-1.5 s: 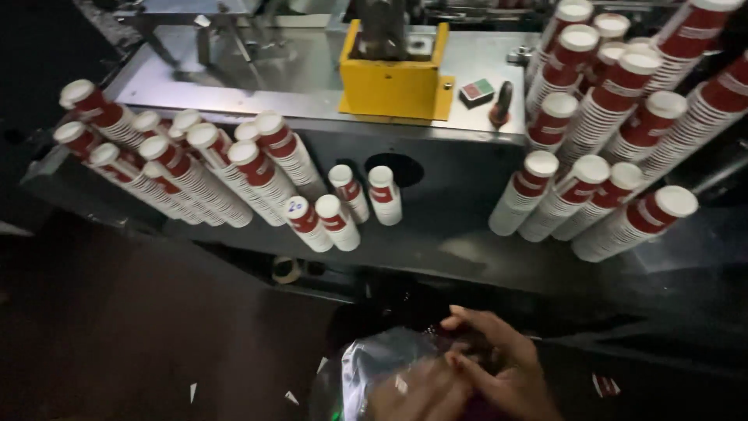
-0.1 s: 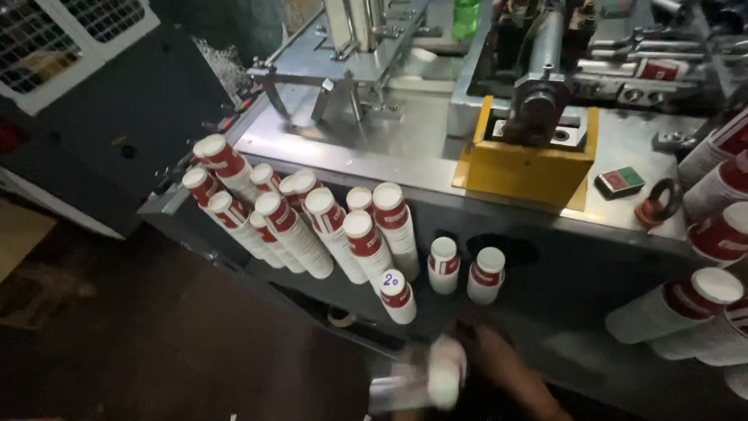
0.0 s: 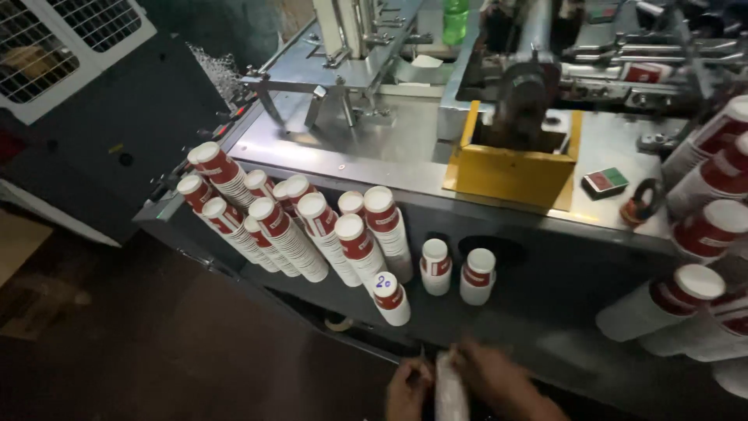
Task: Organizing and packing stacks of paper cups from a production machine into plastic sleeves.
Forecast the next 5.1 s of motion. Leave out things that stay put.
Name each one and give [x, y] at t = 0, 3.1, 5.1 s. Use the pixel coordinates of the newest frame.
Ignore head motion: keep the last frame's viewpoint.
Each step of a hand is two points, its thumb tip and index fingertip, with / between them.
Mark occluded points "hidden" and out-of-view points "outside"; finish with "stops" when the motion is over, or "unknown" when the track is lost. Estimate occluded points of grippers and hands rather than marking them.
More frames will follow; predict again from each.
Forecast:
clear plastic sleeve: [445, 388] [515, 406] hidden
right hand: [452, 367]/[452, 355] [520, 374]/[518, 375] outside

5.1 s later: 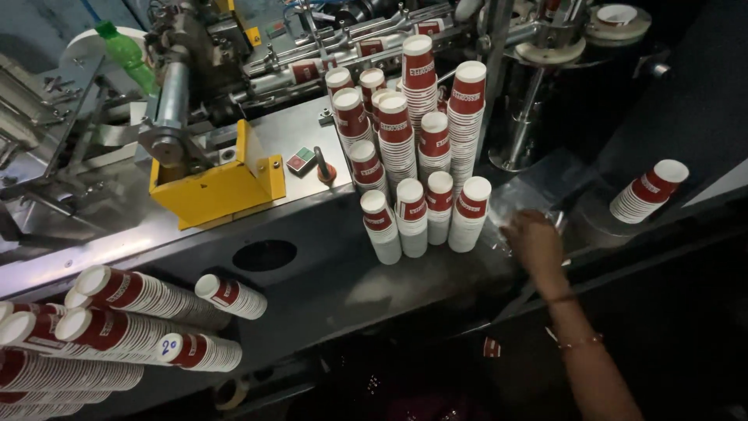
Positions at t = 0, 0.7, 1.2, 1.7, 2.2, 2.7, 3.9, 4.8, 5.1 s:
clear plastic sleeve: hidden [535, 200] [513, 204] [463, 302] [405, 414] [380, 385] outside [318, 397] [323, 379]
right hand: [502, 229]/[514, 226] [550, 198]/[553, 198] [510, 197]/[521, 190] [549, 174]/[554, 167] [430, 398]/[424, 393] [436, 329]/[429, 325] outside/[356, 375] outside [382, 384]/[384, 394]

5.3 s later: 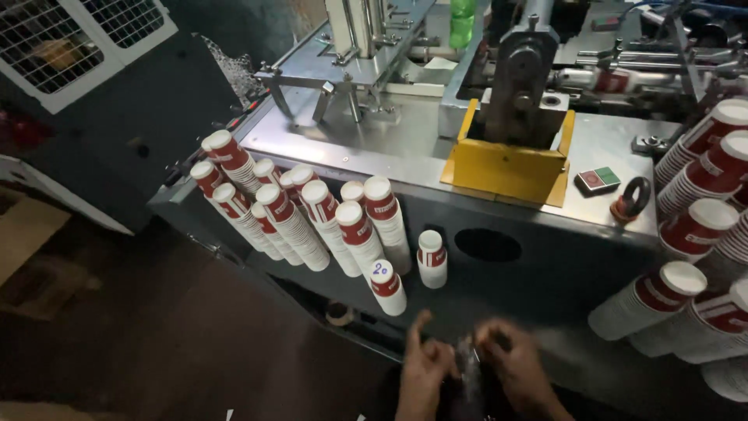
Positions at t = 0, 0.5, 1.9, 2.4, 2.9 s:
short stack of red and white paper cups: [431, 258] [470, 281] hidden hidden hidden
left hand: [453, 349]/[429, 315] [466, 314]/[452, 300] [444, 340]/[449, 339] unknown
right hand: [478, 337]/[477, 341] [477, 311]/[480, 307] unknown

